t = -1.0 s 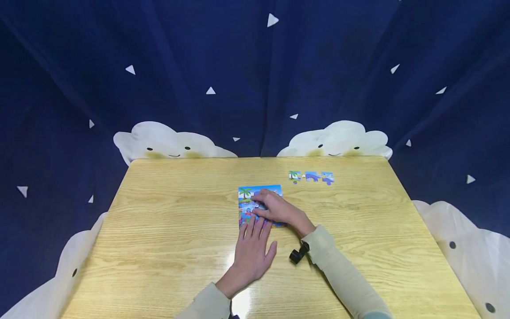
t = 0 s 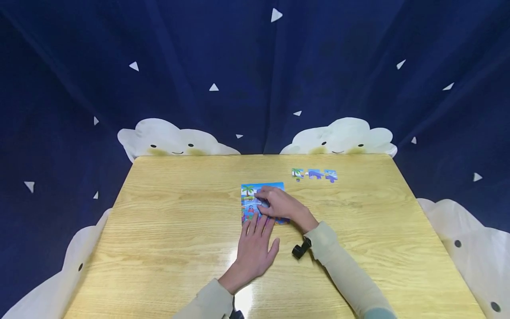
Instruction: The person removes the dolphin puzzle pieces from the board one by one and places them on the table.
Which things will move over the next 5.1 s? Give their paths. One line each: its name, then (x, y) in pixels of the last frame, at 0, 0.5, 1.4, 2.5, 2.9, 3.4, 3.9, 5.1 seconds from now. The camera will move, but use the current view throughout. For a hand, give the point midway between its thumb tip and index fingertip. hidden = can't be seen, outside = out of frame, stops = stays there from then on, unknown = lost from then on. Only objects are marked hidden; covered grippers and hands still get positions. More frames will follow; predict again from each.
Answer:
blue water puzzle piece: (251, 204) (252, 203) (254, 203) (299, 191) stops
right hand: (257, 202) (258, 202) (262, 201) (304, 193) (306, 192) (306, 191) (306, 190) (272, 203)

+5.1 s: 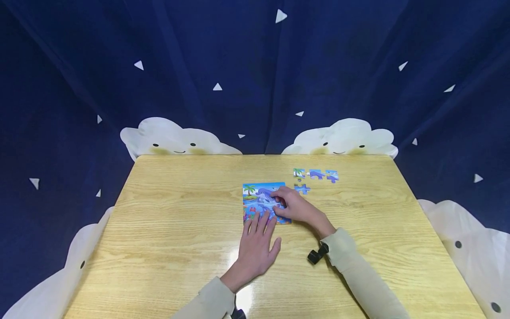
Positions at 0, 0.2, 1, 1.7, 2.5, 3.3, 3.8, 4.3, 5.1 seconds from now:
dolphin belly puzzle piece: (265, 203) (265, 203) (264, 202) (265, 201) (264, 202) (265, 202) (272, 199) (294, 192) (317, 189)
right hand: (273, 202) (272, 203) (272, 202) (271, 203) (270, 202) (270, 202) (277, 200) (300, 195) (323, 191)

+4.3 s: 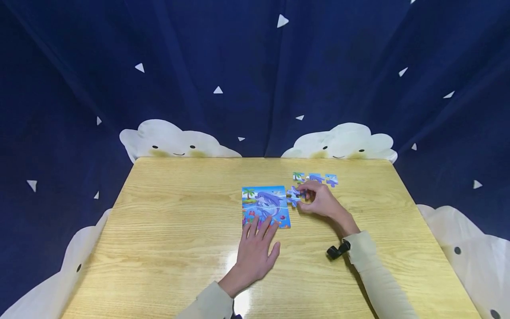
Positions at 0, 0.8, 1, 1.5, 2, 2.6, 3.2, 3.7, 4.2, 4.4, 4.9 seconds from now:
dolphin belly puzzle piece: (294, 196) (317, 193) stops
right hand: (299, 198) (323, 195) (323, 194) (323, 195) (322, 192) (293, 205) (284, 208) stops

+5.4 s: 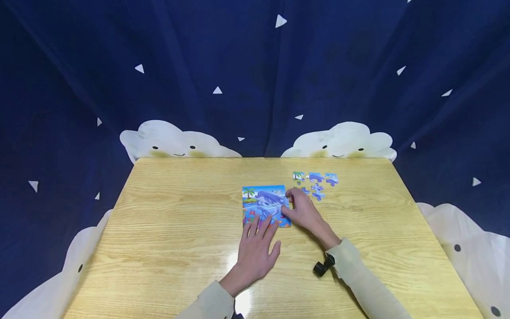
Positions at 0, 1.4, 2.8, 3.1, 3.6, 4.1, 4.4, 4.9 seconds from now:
dolphin and sea puzzle piece: (280, 204) (296, 201) (334, 192) stops
left hand: (281, 232) (281, 232) (281, 231) (281, 231) (281, 231) (281, 232) (280, 229) (255, 212)
right hand: (286, 202) (303, 202) (340, 194) (340, 194) (340, 194) (341, 193) (336, 192) (303, 205)

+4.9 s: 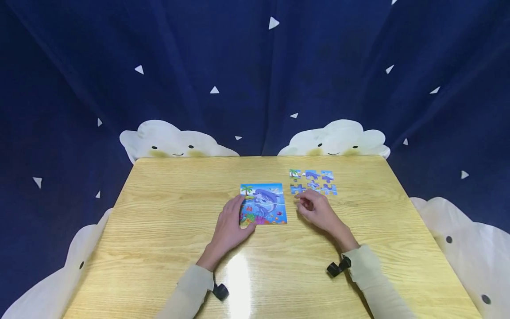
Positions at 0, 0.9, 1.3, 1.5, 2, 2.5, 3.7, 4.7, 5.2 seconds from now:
fish and green coral puzzle piece: (248, 217) (248, 217) (249, 216) (249, 216) (249, 215) (250, 216) (250, 217) (252, 216) (267, 211)
right hand: (299, 201) (255, 214) (255, 215) (255, 215) (255, 215) (256, 217) (253, 219) (260, 218) (272, 212)

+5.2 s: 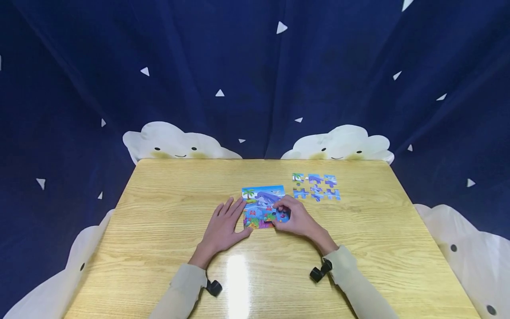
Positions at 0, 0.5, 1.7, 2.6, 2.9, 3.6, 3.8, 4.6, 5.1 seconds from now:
fish and green coral puzzle piece: (270, 215) (288, 211) (302, 208) stops
right hand: (275, 216) (294, 213) (307, 211) (305, 209) (294, 212) (270, 218) stops

